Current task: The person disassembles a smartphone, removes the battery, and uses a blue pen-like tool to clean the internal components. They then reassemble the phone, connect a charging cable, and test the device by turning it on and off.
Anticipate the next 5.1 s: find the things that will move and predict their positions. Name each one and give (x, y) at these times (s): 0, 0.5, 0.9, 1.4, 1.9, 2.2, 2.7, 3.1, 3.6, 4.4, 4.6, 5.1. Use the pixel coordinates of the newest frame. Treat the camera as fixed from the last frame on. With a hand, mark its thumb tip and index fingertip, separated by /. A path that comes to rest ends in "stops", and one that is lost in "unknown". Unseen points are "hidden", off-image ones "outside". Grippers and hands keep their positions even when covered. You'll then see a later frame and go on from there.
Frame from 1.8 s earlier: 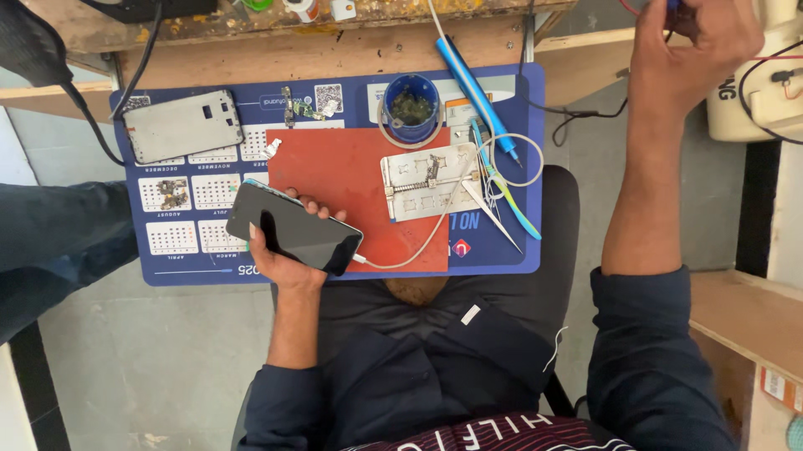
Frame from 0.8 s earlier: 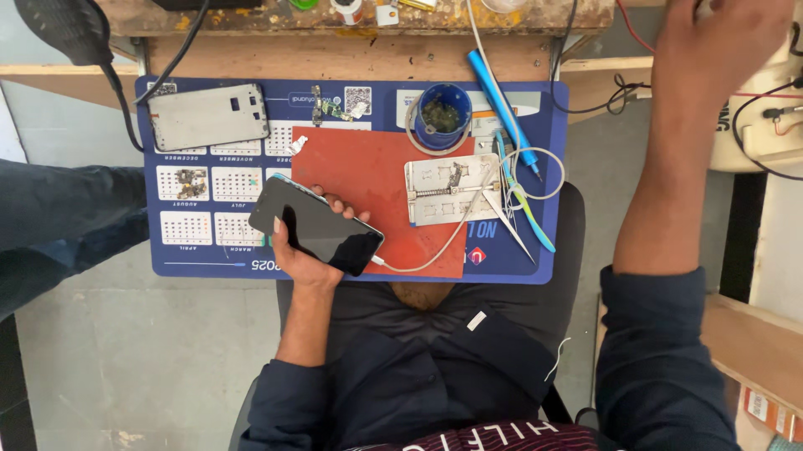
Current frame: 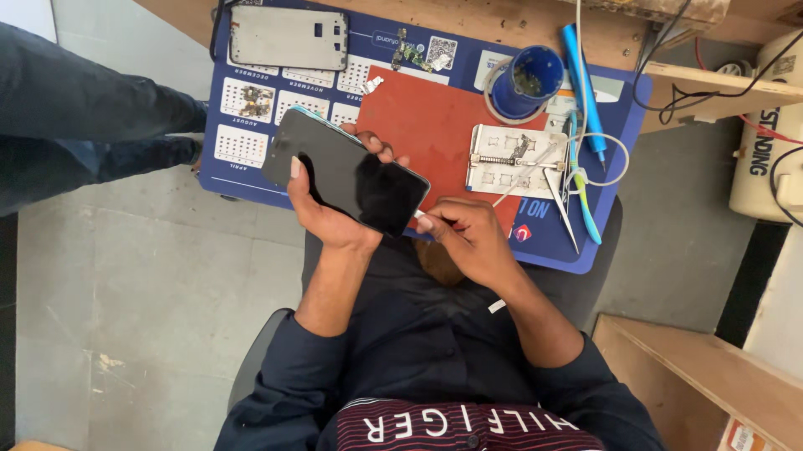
smartphone body with light blue frame: (349, 169) (320, 167) (386, 183) (367, 182) (366, 185) (368, 186) (345, 177) (398, 192) (404, 196) (393, 197) (387, 196) (380, 195)
black phone display panel: (346, 172) (318, 166) (385, 180) (366, 180) (365, 184) (367, 186) (342, 176) (397, 190) (402, 192) (391, 194) (385, 194) (378, 193)
white charging cable: (508, 192) (523, 198) (532, 200) (535, 210) (521, 212) (516, 206) (529, 207) (533, 206) (550, 212) (554, 216) (553, 216) (539, 212)
left hand: (293, 165)/(350, 131) (250, 151)/(310, 116) (332, 154)/(385, 135) (322, 156)/(370, 133) (322, 154)/(373, 140) (323, 152)/(376, 142) (280, 143)/(346, 119) (345, 155)/(404, 146) (346, 159)/(414, 156) (336, 166)/(398, 160) (330, 165)/(388, 158) (328, 164)/(384, 153)
right hand: (422, 220)/(422, 226) (448, 216)/(450, 200) (446, 222)/(453, 214) (444, 220)/(447, 225) (438, 232)/(439, 233) (429, 232)/(436, 234) (456, 240)/(464, 241) (456, 230)/(469, 225) (473, 226)/(483, 223) (472, 224)/(471, 220) (468, 227)/(465, 220) (454, 228)/(452, 225)

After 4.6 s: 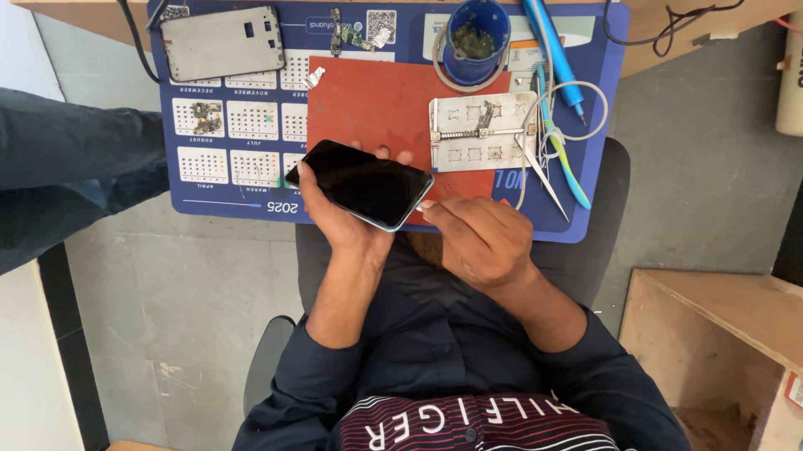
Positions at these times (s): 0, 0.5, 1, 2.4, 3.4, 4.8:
smartphone body with light blue frame: (363, 187) (353, 187) (321, 164) (354, 146) (379, 142) (384, 136)
black phone display panel: (360, 184) (351, 185) (320, 166) (354, 146) (383, 141) (461, 113)
white charging cable: (523, 185) (512, 181) (497, 171) (523, 150) (526, 177) (526, 177)
left hand: (298, 164)/(356, 146) (294, 163)/(350, 142) (238, 182)/(325, 107) (286, 149)/(369, 106) (324, 146)/(399, 113) (325, 142)/(407, 102)
right hand: (440, 208)/(431, 203) (429, 211)/(423, 210) (413, 228)/(415, 208) (426, 199)/(435, 173) (405, 195)/(419, 129) (413, 185)/(508, 95)

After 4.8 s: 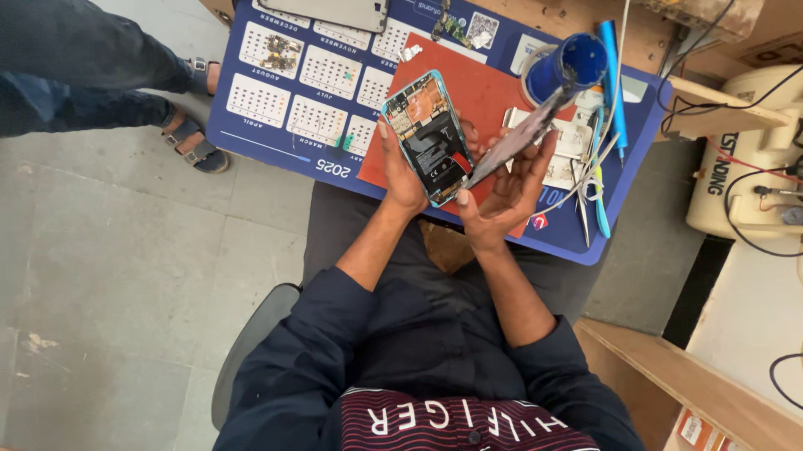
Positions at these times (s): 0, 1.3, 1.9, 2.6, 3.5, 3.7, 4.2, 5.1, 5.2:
smartphone body with light blue frame: (428, 138) (429, 142) (432, 143) (437, 142) (432, 155) stops
black phone display panel: (517, 137) (496, 124) (513, 117) (512, 118) (480, 112) stops
left hand: (371, 127)/(457, 114) (388, 134)/(454, 102) (406, 151)/(456, 135) (413, 151)/(454, 125) (393, 138)/(400, 137) (397, 143)/(395, 143) (390, 144)/(391, 143) (385, 163)/(401, 139) (384, 166)/(402, 140)
right hand: (458, 189)/(555, 134) (458, 182)/(550, 133) (485, 184)/(537, 125) (484, 185)/(528, 128) (457, 176)/(514, 117) stops

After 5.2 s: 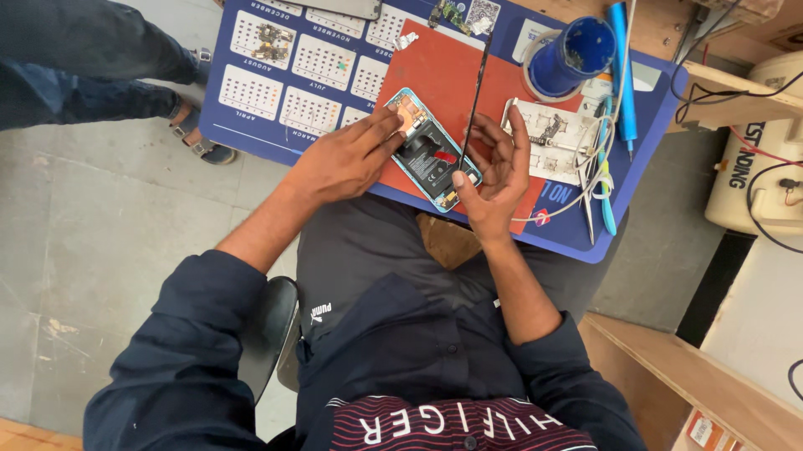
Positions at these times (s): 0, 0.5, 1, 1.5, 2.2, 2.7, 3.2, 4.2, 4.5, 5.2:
left hand: (381, 158)/(399, 131) (391, 158)/(401, 133) (378, 167)/(390, 131) (375, 185)/(394, 140) (388, 181)/(395, 135) (387, 181)/(394, 135) (392, 179)/(394, 133) (408, 147)/(416, 121) (413, 157)/(408, 138) (402, 173)/(416, 123)

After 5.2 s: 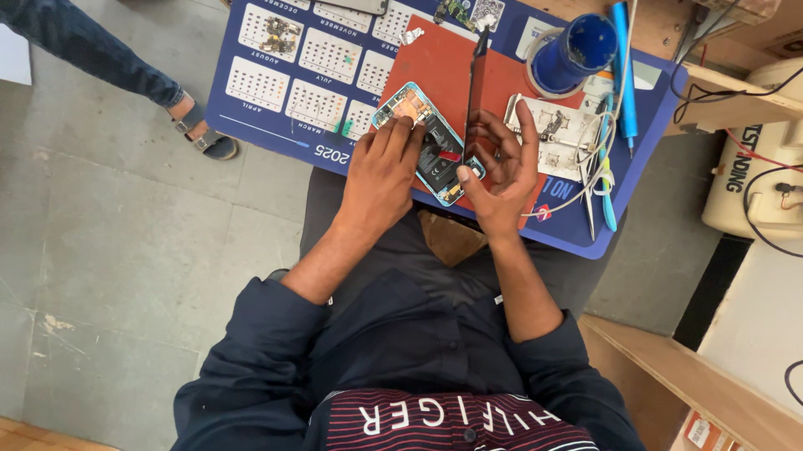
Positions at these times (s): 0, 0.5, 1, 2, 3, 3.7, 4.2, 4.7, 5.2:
smartphone body with light blue frame: (430, 144) (423, 157) (432, 117) (437, 139) (437, 139) (437, 139) (439, 139) (425, 113) (423, 107)
black phone display panel: (476, 93) (437, 121) (400, 148) (393, 142) (392, 141) (394, 141) (393, 140) (395, 133) (393, 130)
left hand: (403, 171)/(416, 122) (386, 146)/(390, 100) (376, 118)/(379, 139) (357, 106)/(366, 125) (357, 108)/(367, 125) (360, 108)/(361, 131) (364, 108)/(361, 132) (369, 110)/(364, 136) (360, 102)/(370, 116)
right hand: (459, 165)/(520, 104) (441, 182)/(504, 112) (412, 195)/(446, 131) (466, 201)/(473, 200) (466, 197)/(474, 196) (467, 197)/(476, 198) (437, 210)/(477, 151) (406, 193)/(451, 115) (414, 191)/(450, 119)

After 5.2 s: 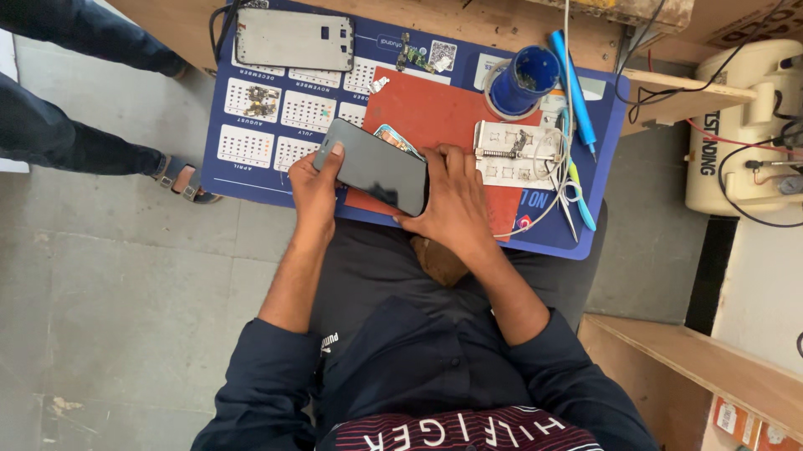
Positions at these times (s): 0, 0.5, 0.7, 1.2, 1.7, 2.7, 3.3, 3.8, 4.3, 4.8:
smartphone body with light blue frame: (398, 142) (412, 187) (411, 189) (411, 185) (415, 188) (418, 190) stops
black phone display panel: (373, 167) (371, 156) (367, 154) (359, 151) (363, 159) stops
left hand: (339, 146)/(350, 157) (325, 140)/(338, 149) (320, 139)/(334, 147) (312, 139)/(330, 145) (316, 141)/(332, 143) stops
right hand: (400, 219)/(423, 149) (399, 207)/(430, 150) (398, 204)/(427, 150) (397, 203)/(421, 151) (396, 203)/(426, 150) (397, 204)/(424, 151) (398, 202)/(423, 150) (399, 203)/(421, 150) (400, 206)/(420, 151) (410, 207)/(426, 147)

